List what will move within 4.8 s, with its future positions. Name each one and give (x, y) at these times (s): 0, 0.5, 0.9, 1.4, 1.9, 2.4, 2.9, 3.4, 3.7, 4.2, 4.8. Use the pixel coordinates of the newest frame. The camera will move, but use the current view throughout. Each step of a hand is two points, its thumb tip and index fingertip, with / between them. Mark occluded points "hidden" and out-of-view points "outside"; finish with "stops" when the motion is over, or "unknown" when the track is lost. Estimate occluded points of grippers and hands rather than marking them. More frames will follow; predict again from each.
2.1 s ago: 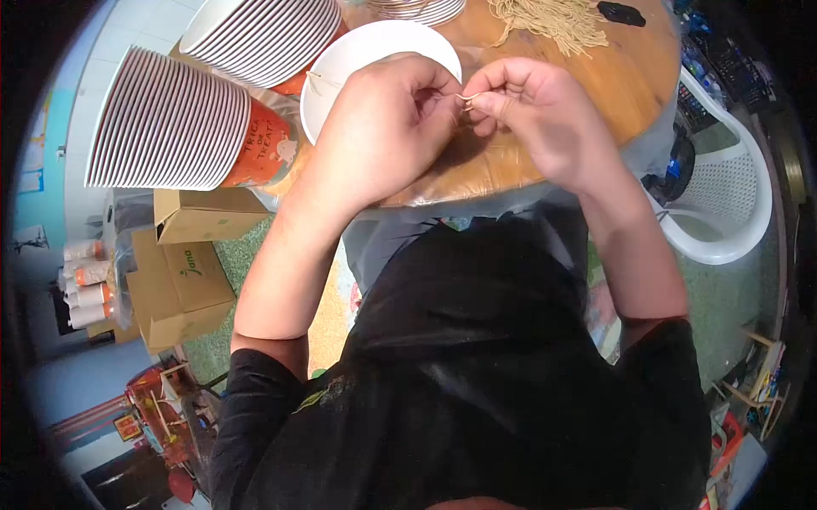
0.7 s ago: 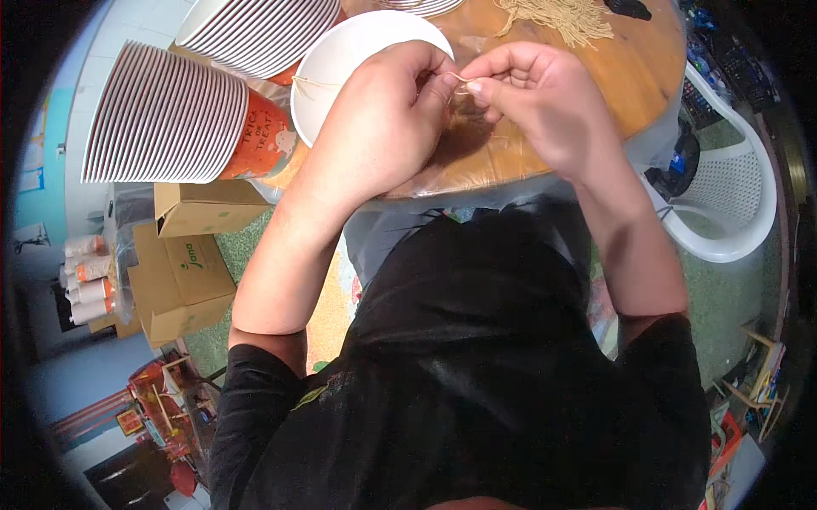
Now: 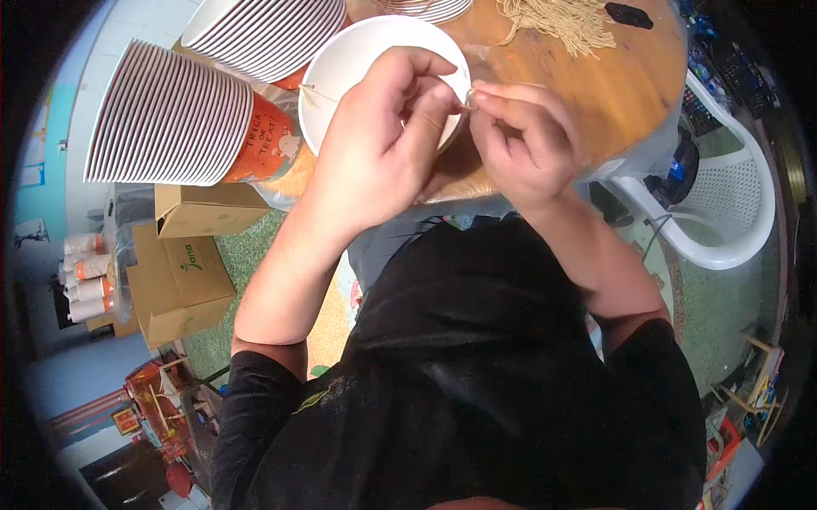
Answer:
orange Halloween paper bucket: (370, 74) (391, 65) (381, 69) (405, 95) (438, 74) outside outside outside stops
orange Halloween paper bucket: (214, 13) (214, 13) (214, 13) (214, 13) (214, 13) (214, 13) (214, 13) (207, 0) outside outside (401, 76)
piece of tan twine: (466, 102) (471, 113) (464, 126) (497, 107) hidden hidden hidden hidden hidden hidden hidden
left hand: (449, 89)/(454, 77) (464, 103)/(467, 102) (444, 89)/(435, 96) (466, 190)/(439, 138) (380, 135)/(359, 117) outside (452, 70)/(450, 53) (442, 133)/(434, 115) (436, 130)/(422, 98) (359, 99)/(353, 78) (442, 196)/(374, 124)
right hand: (476, 100)/(482, 100) (474, 108)/(482, 106) (480, 132)/(489, 132) (512, 108)/(520, 96) (480, 166)/(546, 33) unknown

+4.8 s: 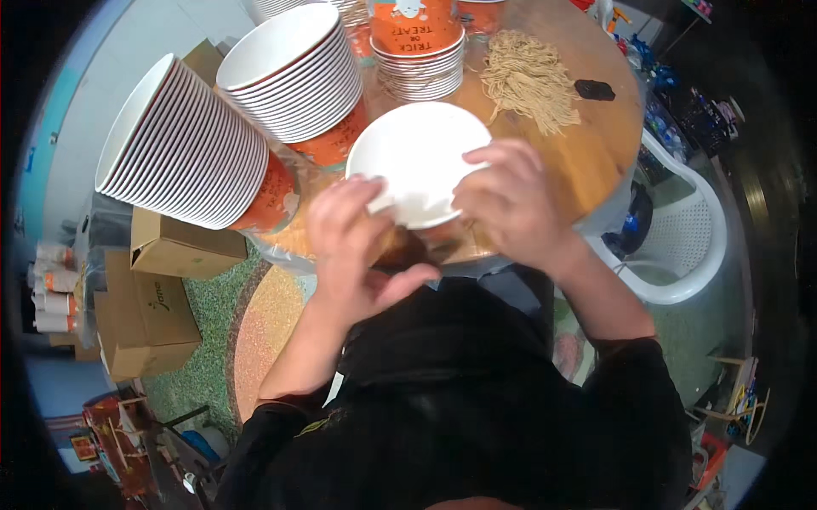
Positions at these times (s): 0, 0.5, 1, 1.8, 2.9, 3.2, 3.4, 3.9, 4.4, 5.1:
orange Halloween paper bucket: (419, 166) (401, 166) (399, 158) (396, 157) (393, 160) (393, 160) (393, 160) (393, 160) (393, 160) (385, 166)
piece of tan twine: hidden hidden (490, 115) (489, 118) (464, 237) (435, 259) (429, 246) (439, 232) (443, 231) (468, 168)
left hand: (437, 263)/(393, 203) (390, 231)/(400, 218) (383, 220)/(393, 207) (374, 217)/(385, 204) (424, 257)/(428, 239) (422, 266)/(426, 246) (421, 267)/(425, 249) (419, 261)/(430, 247) (428, 259)/(435, 246) (401, 224)/(406, 200)
right hand: (470, 206)/(469, 205) (511, 109)/(513, 103) (503, 110)/(506, 105) (499, 113)/(504, 109) (481, 239)/(476, 232) (432, 289)/(426, 245) (433, 268)/(427, 243) (435, 263)/(429, 249) (448, 251)/(446, 253) (468, 172)/(459, 172)

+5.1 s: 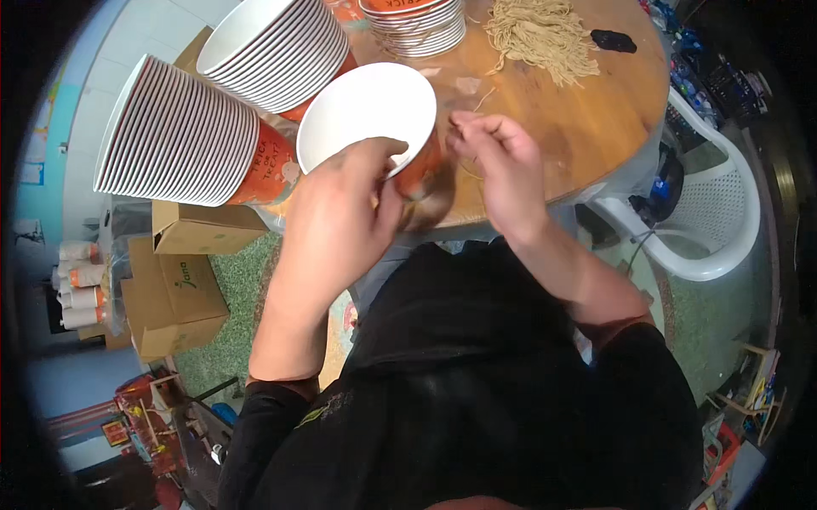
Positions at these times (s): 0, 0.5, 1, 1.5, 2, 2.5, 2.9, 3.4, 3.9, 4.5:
piece of tan twine: (470, 121) (438, 159) (436, 155) (448, 145) (435, 161) (422, 154) (418, 156) (423, 167) (434, 111) (416, 134)
left hand: (391, 184)/(395, 157) (402, 154)/(408, 147) (407, 155)/(410, 155) (406, 154)/(404, 154) (393, 133)/(382, 131) (413, 155)/(413, 153) (403, 144)/(398, 140) (403, 147)/(402, 140) (404, 150)/(406, 139) (417, 145)/(412, 138)
right hand: (470, 125)/(461, 126) (436, 164)/(437, 161) (427, 165)/(432, 162) (426, 165)/(434, 163) (420, 170)/(428, 169) (422, 166)/(428, 160) (419, 163)/(421, 159) (424, 175)/(425, 177) (437, 107)/(435, 109) (417, 111)/(405, 102)

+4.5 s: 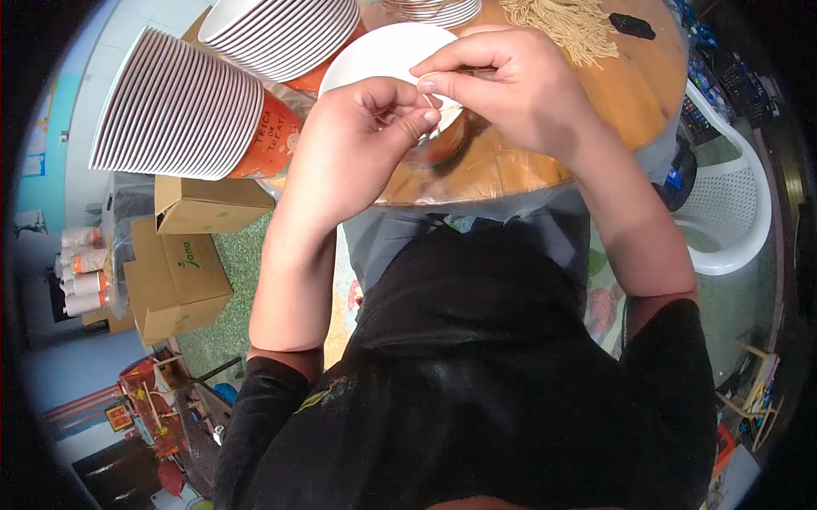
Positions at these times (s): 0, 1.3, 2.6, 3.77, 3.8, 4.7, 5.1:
orange Halloween paper bucket: (386, 76) (399, 79) (390, 82) (396, 61) (396, 60) (394, 68) (395, 58)
left hand: (435, 113)/(429, 105) (441, 135)/(431, 109) (426, 149)/(430, 133) (433, 92)/(433, 95) (431, 91)/(432, 94) (429, 95)/(434, 80) (432, 96)/(435, 97)
right hand: (436, 76)/(423, 67) (449, 108)/(443, 113) (457, 80)/(447, 73) (435, 128)/(439, 119) (436, 125)/(440, 116) (438, 103)/(435, 103) (440, 96)/(437, 103)

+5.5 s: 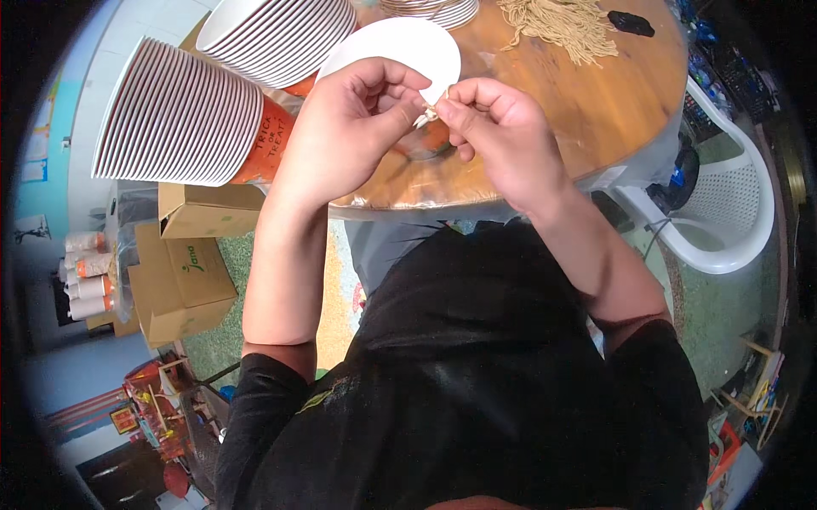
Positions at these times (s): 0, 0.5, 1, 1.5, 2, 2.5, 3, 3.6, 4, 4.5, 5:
orange Halloween paper bucket: (392, 61) (394, 63) (396, 65) (396, 67) (402, 68) (401, 70) (431, 81) (400, 107) (383, 106) (379, 95) (396, 88)
piece of tan twine: (431, 110) (438, 105) (440, 105) (442, 104) (452, 143) (455, 138) (455, 146) (471, 85) (437, 53) (421, 72) (458, 81)
left hand: (418, 99)/(422, 86) (426, 92)/(427, 82) (424, 88)/(426, 83) (430, 97)/(440, 75) (424, 105)/(431, 87) (440, 135)/(438, 118) (405, 147)/(405, 144) (345, 157)/(327, 131) (364, 181)/(385, 160) (454, 146)/(439, 112) (418, 139)/(416, 120)
right hand: (439, 104)/(435, 111) (446, 114)/(455, 104) (445, 106)/(461, 103) (448, 107)/(462, 104) (468, 162)/(484, 160) (478, 151)/(480, 159) (487, 152)/(491, 133) (581, 58)/(575, 65) (562, 61)/(541, 58) (516, 70)/(489, 76) (494, 85)/(457, 86)

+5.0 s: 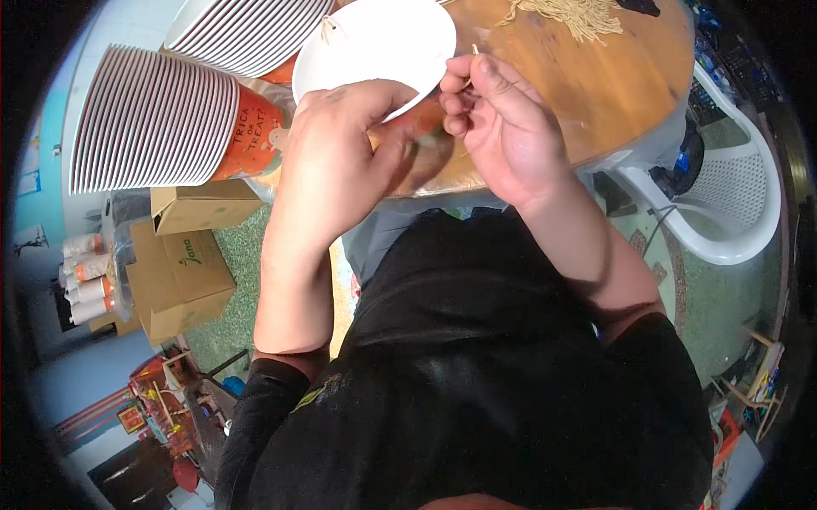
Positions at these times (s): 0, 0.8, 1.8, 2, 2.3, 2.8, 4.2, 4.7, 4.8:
piece of tan twine: (447, 59) (464, 47) (480, 55) (485, 68) (479, 87) (462, 101) (458, 72) stops
left hand: (405, 124)/(402, 103) (408, 120)/(403, 99) (419, 125)/(410, 87) (447, 154)/(424, 109) (473, 165)/(461, 129) (429, 162)/(433, 151) (428, 105)/(434, 97) (424, 109)/(428, 104) (424, 107)/(426, 106)
right hand: (488, 62)/(446, 64) (474, 66)/(436, 61) (513, 69)/(467, 69) (523, 86)/(476, 87) (518, 110)/(474, 104) (469, 169)/(478, 115) (458, 121)/(469, 116) (451, 119)/(460, 114) (449, 119)/(461, 112)

